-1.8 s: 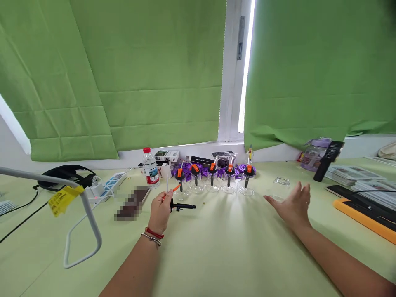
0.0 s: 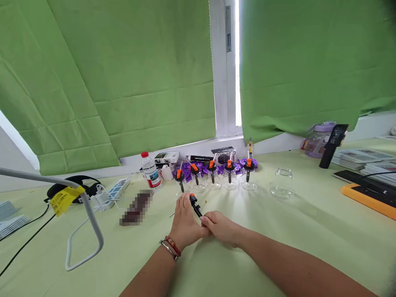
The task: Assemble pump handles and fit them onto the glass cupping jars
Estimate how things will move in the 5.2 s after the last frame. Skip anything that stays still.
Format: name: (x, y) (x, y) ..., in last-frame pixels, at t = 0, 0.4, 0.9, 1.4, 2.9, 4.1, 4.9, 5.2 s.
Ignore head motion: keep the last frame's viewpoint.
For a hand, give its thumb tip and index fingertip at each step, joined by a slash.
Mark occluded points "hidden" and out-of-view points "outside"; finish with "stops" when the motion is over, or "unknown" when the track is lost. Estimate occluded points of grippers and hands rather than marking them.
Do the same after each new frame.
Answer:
black pump head with metal spout: (192, 200) (193, 203) (191, 204) (191, 201) (192, 203) (186, 204) (179, 205) (180, 205)
left hand: (203, 222)/(193, 193) (202, 221)/(195, 198) (203, 216)/(194, 200) (203, 216)/(194, 200) (205, 219)/(194, 202) (201, 224)/(187, 203) (197, 222)/(187, 204) (185, 214)/(188, 203)
right hand: (200, 218)/(207, 229) (199, 218)/(205, 229) (205, 215)/(197, 215) (205, 214)/(195, 210) (206, 213)/(198, 213) (212, 214)/(203, 215) (200, 218)/(202, 225) (201, 221)/(199, 220)

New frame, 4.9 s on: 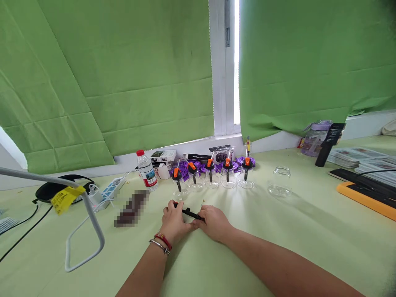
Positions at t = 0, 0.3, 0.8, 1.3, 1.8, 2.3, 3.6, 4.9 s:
black pump tube: (194, 215) (196, 214) (220, 207) (227, 206) (228, 205) stops
small metal spring: hidden hidden hidden hidden (220, 208) (216, 209) (208, 207) (231, 198)
left hand: (195, 222)/(184, 204) (183, 214)/(185, 203) (180, 214)/(181, 201) (212, 224)/(217, 211) (223, 228)/(225, 218) (219, 228)/(219, 217) (210, 223)/(213, 223) (208, 219)/(211, 213)
right hand: (197, 218)/(200, 225) (199, 221)/(197, 219) (224, 211)/(220, 213) (232, 207)/(225, 207) (234, 208)/(228, 209) (225, 198)/(220, 195) unknown

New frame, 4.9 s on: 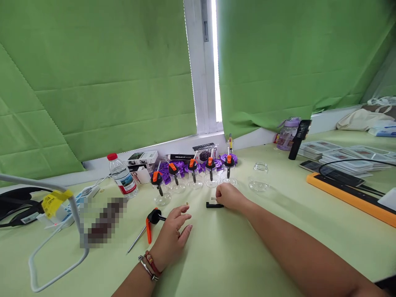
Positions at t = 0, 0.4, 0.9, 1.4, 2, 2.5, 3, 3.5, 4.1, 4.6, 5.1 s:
black pump head with metal spout: (155, 215) (155, 215) (155, 215) (155, 215) (155, 215) (155, 218) (181, 221) (187, 220) (188, 224) (186, 234) (182, 239)
orange pump lever: (148, 229) (148, 229) (148, 229) (148, 229) (148, 229) (149, 236) (172, 234) (179, 237) (179, 244) (170, 254) (162, 259)
left hand: (190, 225)/(194, 219) (190, 226)/(194, 220) (191, 226)/(194, 220) (191, 227)/(195, 220) (186, 222)/(190, 216) (155, 208)/(150, 215) (188, 225)/(181, 216) (186, 223)/(191, 213) (192, 230)/(191, 232) (189, 235)/(193, 240) (178, 228)/(187, 240)
right hand: (221, 200)/(220, 202) (217, 201)/(216, 202) (211, 201)/(208, 202) (212, 202)/(209, 202) (214, 209)/(209, 200) (213, 208)/(210, 199) (187, 220)/(188, 226) (190, 221)/(183, 222) (194, 230)/(188, 212) (197, 228)/(184, 227) (196, 231)/(192, 237)

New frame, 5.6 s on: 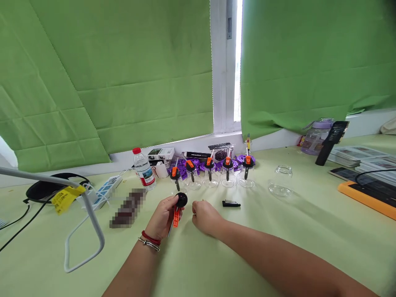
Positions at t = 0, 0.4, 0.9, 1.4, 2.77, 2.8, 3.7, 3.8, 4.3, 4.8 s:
black pump head with metal spout: (181, 200) (188, 207) (203, 183) (187, 202) hidden hidden (158, 213) stops
orange pump lever: (176, 216) (182, 222) (174, 211) (180, 210) (180, 210) (180, 210) hidden hidden hidden hidden
clear glass jar: (246, 177) (246, 177) (246, 177) (246, 177) (250, 171) (251, 168) (209, 217) (214, 227) stops
black pump with orange lever: (248, 163) (248, 163) (248, 163) (248, 163) (250, 157) (251, 154) (183, 213) (185, 217) (189, 219) (185, 216)
left hand: (180, 196)/(183, 202) (194, 209)/(193, 205) (181, 205)/(173, 206) (173, 193)/(172, 203) (172, 195)/(166, 186) (174, 196)/(167, 186) (183, 201)/(185, 206) (185, 200)/(187, 209) (188, 202)/(189, 212) (184, 196)/(185, 208)
right hand: (199, 218)/(195, 216) (195, 196)/(193, 204) (205, 183)/(206, 183) (189, 207)/(191, 198) (244, 169)/(255, 163) (244, 168)/(255, 162) (212, 210)/(211, 201) (216, 235)/(214, 208) (225, 234)/(215, 212) (228, 244)/(218, 240)

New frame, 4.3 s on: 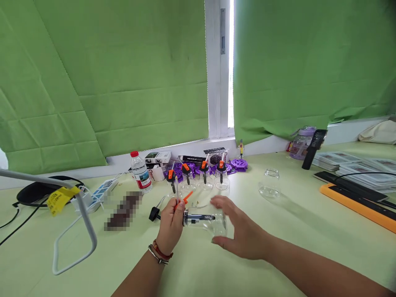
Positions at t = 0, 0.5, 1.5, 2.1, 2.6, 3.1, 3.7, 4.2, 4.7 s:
clear glass jar: (209, 223) (207, 222) (263, 192) (249, 182) stops
black pump with orange lever: (183, 217) (180, 215) (177, 212) (177, 214) (180, 225) (176, 224) (177, 223) (173, 216) (170, 210)
left hand: (183, 201)/(184, 211) (180, 196)/(180, 207) (179, 200)/(179, 207) (180, 200)/(180, 208) (191, 211)/(186, 225) (187, 209)/(184, 221) (188, 209)/(183, 221) (181, 201)/(181, 211) (172, 194)/(174, 205)
right hand: (216, 229)/(208, 210) (219, 239)/(210, 235) (261, 204)/(267, 193) (243, 189)/(253, 175) (197, 193)/(203, 206) (194, 192)/(199, 199) (194, 196)/(200, 201) (203, 198)/(200, 200) (193, 198)/(196, 207)

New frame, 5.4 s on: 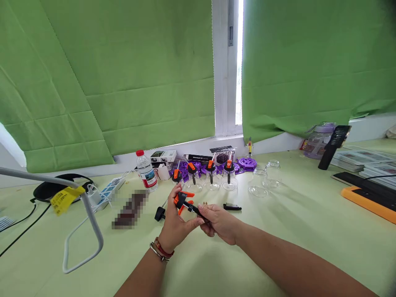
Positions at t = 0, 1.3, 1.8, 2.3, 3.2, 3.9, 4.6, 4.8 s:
black pump with orange lever: (182, 201) (189, 203) (186, 201) (186, 198) (188, 204) (188, 206) (192, 209) (192, 210)
right hand: (197, 203)/(204, 222) (195, 212)/(197, 233) (187, 223)/(197, 234) (192, 217)/(196, 230) (193, 217)/(189, 209) (202, 218)/(190, 210) (204, 217)/(193, 214) (204, 217)/(194, 215)

